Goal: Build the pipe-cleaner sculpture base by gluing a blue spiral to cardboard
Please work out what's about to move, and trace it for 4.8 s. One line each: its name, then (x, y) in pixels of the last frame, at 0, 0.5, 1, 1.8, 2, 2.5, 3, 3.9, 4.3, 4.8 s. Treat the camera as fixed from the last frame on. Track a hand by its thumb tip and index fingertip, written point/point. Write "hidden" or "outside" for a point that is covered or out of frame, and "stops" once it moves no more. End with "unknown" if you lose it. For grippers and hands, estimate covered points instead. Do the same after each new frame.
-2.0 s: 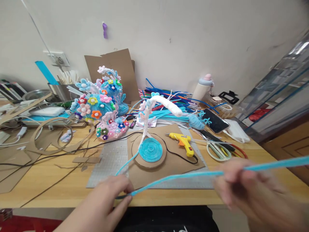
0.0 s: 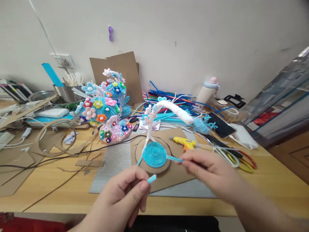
long blue pipe cleaner tail of the spiral: (140, 161) (164, 196) (141, 168) (146, 210) (141, 225) (140, 230) (140, 230) (101, 206) stops
light blue pipe cleaner: (178, 160) (169, 194) (165, 192) outside (198, 230) outside outside (188, 227) (188, 224) (177, 218)
left hand: (152, 178)/(149, 193) (178, 201)/(165, 200) (165, 194)/(159, 210) (156, 188)/(164, 187) (153, 181)/(159, 180) (153, 185)/(152, 167) (152, 183)/(156, 174) (162, 214)/(172, 211) (163, 215)/(168, 214) (158, 219)/outside
right hand: (181, 159)/(180, 165) (170, 202)/(164, 210) (167, 190)/(169, 207) (164, 188)/(169, 196) (168, 192)/(172, 198) (164, 206)/(169, 208) (162, 207)/(167, 209) (169, 221)/(171, 226) (171, 222)/(171, 225) (162, 216)/(169, 229)

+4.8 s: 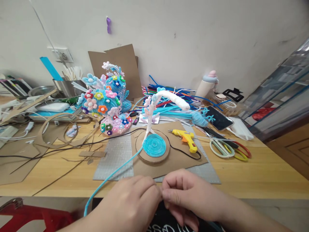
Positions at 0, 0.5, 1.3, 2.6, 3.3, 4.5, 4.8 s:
light blue pipe cleaner: (173, 194) (165, 191) (165, 198) (166, 197) (180, 202) (189, 208) (188, 208)
left hand: (156, 194)/(155, 207) (155, 191)/(157, 201) (153, 200)/(156, 212) (160, 202)/(158, 205) (157, 198)/(160, 208) (162, 177)/(156, 186) (162, 185)/(148, 188)
right hand: (160, 193)/(166, 204) (168, 197)/(171, 201) (171, 202)/(174, 211) (174, 200)/(177, 208) (169, 198)/(171, 203) (172, 200)/(175, 209) (171, 201)/(173, 210)

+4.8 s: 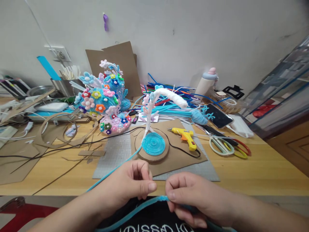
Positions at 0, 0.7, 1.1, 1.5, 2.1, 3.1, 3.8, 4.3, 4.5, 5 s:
long blue pipe cleaner tail of the spiral: (99, 182) (99, 183) (98, 182) (98, 179) (101, 176) (100, 162) (85, 165) (87, 160) (88, 159) (91, 154)
light blue pipe cleaner: (186, 206) (186, 207) (186, 206) (184, 205) (205, 171) (168, 207) (100, 192) (122, 180) (131, 175) (149, 165)
left hand: (159, 183)/(146, 187) (162, 194)/(148, 187) (162, 182)/(155, 196) (157, 193)/(158, 201) (168, 198)/(162, 206) (131, 195)/(134, 177) (138, 148)/(139, 158) unknown
right hand: (169, 200)/(171, 207) (168, 201)/(170, 209) (167, 198)/(170, 207) (168, 191)/(168, 203) (171, 199)/(175, 208) (185, 187)/(185, 196) (184, 141)/(178, 144) unknown

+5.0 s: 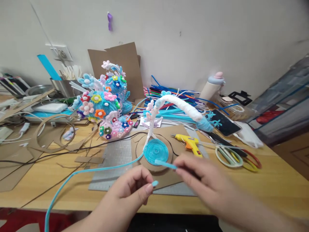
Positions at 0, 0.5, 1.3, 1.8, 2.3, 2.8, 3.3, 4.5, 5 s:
long blue pipe cleaner tail of the spiral: (87, 171) (88, 179) (88, 176) (87, 176) (88, 181) (87, 179) (85, 181) (87, 177) (85, 176)
light blue pipe cleaner: (154, 184) (171, 194) (164, 189) (164, 186) (162, 188) (159, 197) (155, 207) hidden hidden
light blue pipe cleaner: (171, 167) (164, 186) (168, 188) (168, 187) (179, 206) outside outside (193, 225) (181, 219)
left hand: (160, 182)/(152, 187) (175, 191)/(166, 192) (170, 190)/(163, 191) (171, 190)/(163, 189) (158, 202)/(173, 193) (160, 205)/(178, 215) (155, 203)/(168, 208) (159, 201)/(161, 209) (160, 203)/(163, 213)
right hand: (178, 166)/(176, 171) (171, 197)/(163, 199) (169, 187)/(174, 209) (167, 188)/(169, 204) (169, 183)/(171, 199) (165, 212)/(169, 212) (165, 207)/(171, 207) (164, 208)/(170, 212) (167, 204)/(169, 205)

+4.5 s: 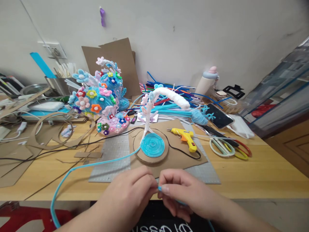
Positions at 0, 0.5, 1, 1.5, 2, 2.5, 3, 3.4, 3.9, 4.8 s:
long blue pipe cleaner tail of the spiral: (84, 166) (83, 165) (87, 179) (83, 179) (84, 179) (85, 174) (86, 175) (86, 176) (87, 175) (87, 172)
light blue pipe cleaner: (182, 204) (173, 200) (191, 165) (184, 181) (177, 199) (200, 167) (178, 200) (181, 202) (185, 204) (175, 196)
left hand: (153, 185)/(155, 193) (153, 187)/(156, 196) (150, 198)/(154, 202) (149, 199)/(153, 205) (151, 196)/(154, 202) (153, 203)/(153, 202) (152, 192)/(158, 194) (154, 195)/(155, 199) (153, 193)/(154, 200) (153, 193)/(159, 197)
right hand: (157, 191)/(163, 195) (160, 188)/(162, 189) (161, 196)/(167, 205) (165, 205)/(170, 212) (165, 194)/(167, 198) (164, 198)/(170, 205) (165, 194)/(167, 194) (164, 196)/(168, 195) (161, 191)/(165, 197) (169, 192)/(171, 198)

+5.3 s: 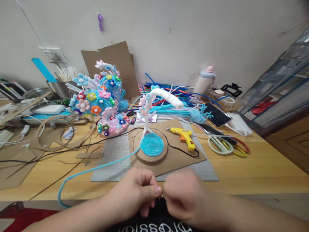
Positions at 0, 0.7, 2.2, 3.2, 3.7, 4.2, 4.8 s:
light blue pipe cleaner: (169, 190) (163, 186) (181, 209) hidden hidden hidden hidden
light blue pipe cleaner: hidden hidden hidden hidden hidden (225, 90) (187, 163)
left hand: (166, 189)/(155, 195) (156, 185)/(155, 196) (145, 218)/(148, 213) unknown
right hand: (163, 199)/(173, 201) (163, 188)/(169, 187) unknown

